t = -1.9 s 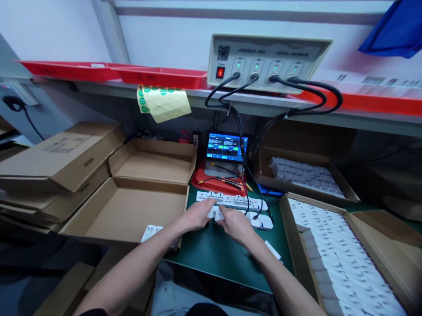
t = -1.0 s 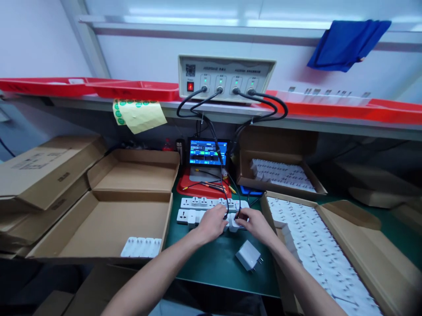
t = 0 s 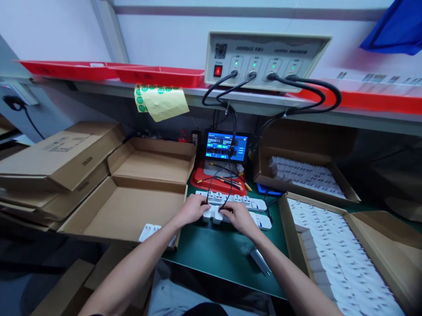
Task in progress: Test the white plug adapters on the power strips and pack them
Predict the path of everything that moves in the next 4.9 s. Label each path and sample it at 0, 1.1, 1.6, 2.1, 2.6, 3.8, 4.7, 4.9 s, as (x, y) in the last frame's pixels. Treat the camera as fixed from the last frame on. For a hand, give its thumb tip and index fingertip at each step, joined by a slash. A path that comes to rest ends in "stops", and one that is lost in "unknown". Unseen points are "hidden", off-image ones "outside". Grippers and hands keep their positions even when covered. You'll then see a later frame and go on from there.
white plug adapter: hidden (241, 219) (252, 226) (186, 220) (136, 233) (127, 231) stops
white plug adapter: hidden (249, 221) (258, 230) (193, 223) (143, 234) (133, 232) stops
white plug adapter: (258, 261) (258, 261) (258, 261) (258, 261) hidden (232, 227) (240, 217) (239, 218)
white plug adapter: (268, 253) (268, 253) (268, 253) (268, 253) hidden (268, 220) (254, 221) (250, 221)
left hand: (208, 207)/(208, 212) (231, 227)/(237, 219) (250, 237)/(254, 208) (188, 221)/(189, 212) (148, 215)/(145, 223) (232, 218)/(232, 222) (234, 225)/(244, 211) (235, 226)/(243, 213)
right hand: (221, 211)/(219, 215) (251, 229)/(241, 214) (257, 239)/(242, 222) (249, 250)/(241, 225) unknown

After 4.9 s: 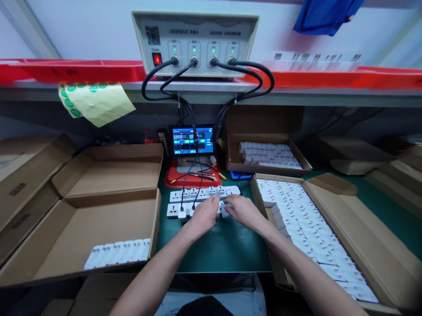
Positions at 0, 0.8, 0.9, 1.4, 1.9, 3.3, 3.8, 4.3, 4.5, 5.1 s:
black test cable with connector: (182, 208) (182, 208) (183, 206) (182, 202) (214, 200) stops
black test cable with connector: (193, 207) (193, 207) (193, 207) (209, 195) (228, 202) (224, 203) stops
white plug adapter: (182, 215) (182, 215) (182, 215) (182, 215) (182, 215) (183, 212) (186, 214) (142, 212) hidden hidden
white plug adapter: (193, 215) (193, 215) (193, 215) (193, 215) hidden (194, 210) (195, 214) (151, 214) hidden hidden
left hand: (215, 217)/(220, 203) (181, 206)/(181, 199) (181, 207)/(182, 201) (183, 208)/(186, 210) (217, 203)/(216, 208) (189, 222)/(193, 203) (195, 224)/(194, 197) (152, 213)/(152, 212) (148, 222)/(146, 232) (286, 270)/(289, 242)
right hand: (226, 209)/(225, 211) (219, 197)/(217, 199) (209, 202)/(208, 203) (210, 198)/(212, 203) (227, 205)/(230, 209) (203, 217)/(195, 205) (202, 224)/(188, 216) (224, 234)/(216, 217) (263, 235)/(256, 223) (321, 288)/(301, 253)

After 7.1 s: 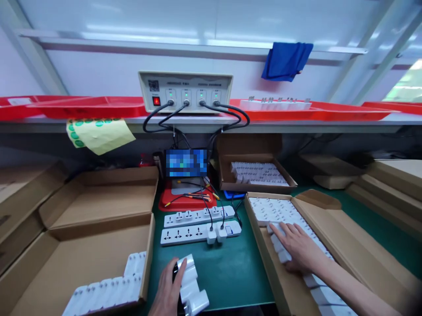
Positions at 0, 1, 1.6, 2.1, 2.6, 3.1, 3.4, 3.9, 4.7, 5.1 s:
stack of white plug adapters: (191, 285) hidden (194, 278) (194, 280) (171, 240) (180, 258) (194, 280) (188, 275) stops
stack of white plug adapters: (280, 243) (283, 247) (237, 278) (237, 272) (234, 272) (232, 272) (230, 271) (228, 275) stops
white plug adapter: hidden hidden hidden hidden hidden hidden hidden (198, 307) (163, 237) (174, 239)
white plug adapter: hidden hidden hidden hidden hidden hidden hidden (226, 263) (197, 236) (196, 233)
right hand: (293, 267)/(270, 230) (279, 260)/(273, 238) outside/(231, 256) (231, 298)/(240, 251) unknown

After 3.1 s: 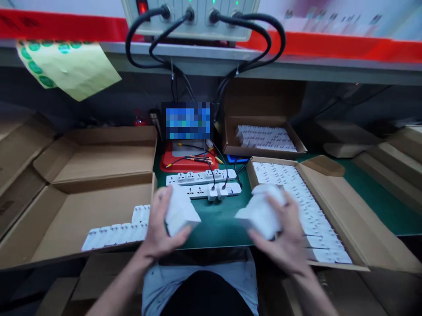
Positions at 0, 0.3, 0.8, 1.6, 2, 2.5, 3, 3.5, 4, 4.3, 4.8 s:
black test cable with connector: (213, 187) (213, 187) (213, 187) (213, 187) (213, 187) (213, 187) (213, 187) (206, 181) (177, 185) (178, 186) (179, 188)
black test cable with connector: (224, 186) (224, 186) (224, 186) (224, 186) (224, 186) (224, 186) (224, 185) (216, 183) (193, 187) stops
stack of white plug adapters: (181, 211) (194, 226) (190, 221) stops
white plug adapter: hidden hidden (198, 245) (163, 192) (175, 195) (181, 196) stops
white plug adapter: hidden hidden (222, 215) (195, 194) (194, 192) (191, 194) stops
left hand: (185, 225)/(168, 188) (198, 242)/(198, 211) (200, 253)/(205, 252) (168, 186)/(169, 189) (179, 201)/(187, 189) (184, 202)/(191, 184) (213, 192)/(215, 185) (208, 185)/(209, 188) (181, 187)/(182, 194) (182, 189)/(182, 195) (181, 192)/(181, 197)

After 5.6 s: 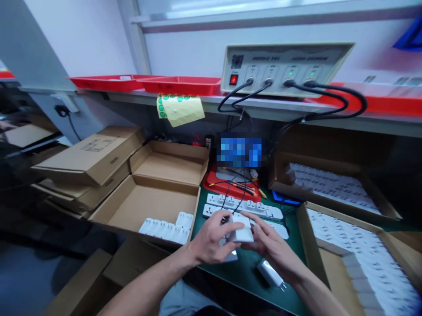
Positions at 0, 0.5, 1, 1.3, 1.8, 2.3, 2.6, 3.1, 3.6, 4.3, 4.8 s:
white plug adapter: (236, 230) (167, 220) hidden hidden hidden hidden hidden hidden hidden hidden hidden
white plug adapter: (245, 231) (173, 221) hidden hidden hidden hidden hidden hidden hidden hidden hidden
white plug adapter: hidden hidden hidden (228, 263) (242, 225) (245, 227) (243, 226) (248, 225) (248, 224) (243, 222) (248, 224)
white plug adapter: hidden (273, 258) (273, 230) (266, 228) (257, 228) (256, 226) (256, 227) (255, 227) (256, 226) (251, 224) (255, 227)
left hand: (234, 244)/(241, 225) (177, 211)/(173, 218) (230, 265)/(237, 251) (225, 273)/(233, 275) (244, 229)/(242, 215) (239, 236)/(251, 223) (237, 233)/(243, 223) (246, 234)/(248, 222) (249, 233)/(245, 221) (242, 230)/(240, 220) (246, 233)/(250, 214)
right hand: (253, 228)/(241, 215) (272, 261)/(265, 253) (278, 233)/(271, 222) (267, 233)/(263, 219) (257, 238)/(255, 217) (255, 238)/(254, 217) (256, 237)/(253, 216) (256, 239)/(254, 216) (257, 239)/(255, 217) (254, 237)/(250, 215) (260, 240)/(253, 217)

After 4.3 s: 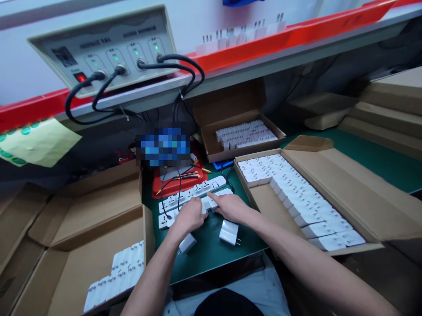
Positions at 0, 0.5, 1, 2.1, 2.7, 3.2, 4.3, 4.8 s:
black test cable with connector: (169, 217) (169, 217) (171, 215) (198, 199) (200, 200) (190, 210) stops
black test cable with connector: (179, 209) (179, 209) (183, 209) (215, 196) stops
white plug adapter: (170, 222) (170, 222) (170, 222) (170, 222) (170, 222) (181, 215) (152, 242) (112, 269)
white plug adapter: (180, 222) (180, 222) (180, 222) (180, 222) (180, 222) (190, 212) (159, 239) (122, 264)
left hand: (205, 215)/(202, 206) (207, 216)/(204, 197) (177, 218)/(178, 216) (208, 199)/(209, 204) (212, 202)/(213, 205) (195, 216)/(194, 201) (160, 231)/(165, 223) (121, 246)/(124, 257)
right hand: (217, 212)/(208, 195) (223, 211)/(211, 195) (189, 213)/(190, 212) (220, 198)/(222, 202) (220, 197)/(225, 200) (203, 212)/(200, 210) (210, 232)/(196, 215) (238, 220)/(239, 219)

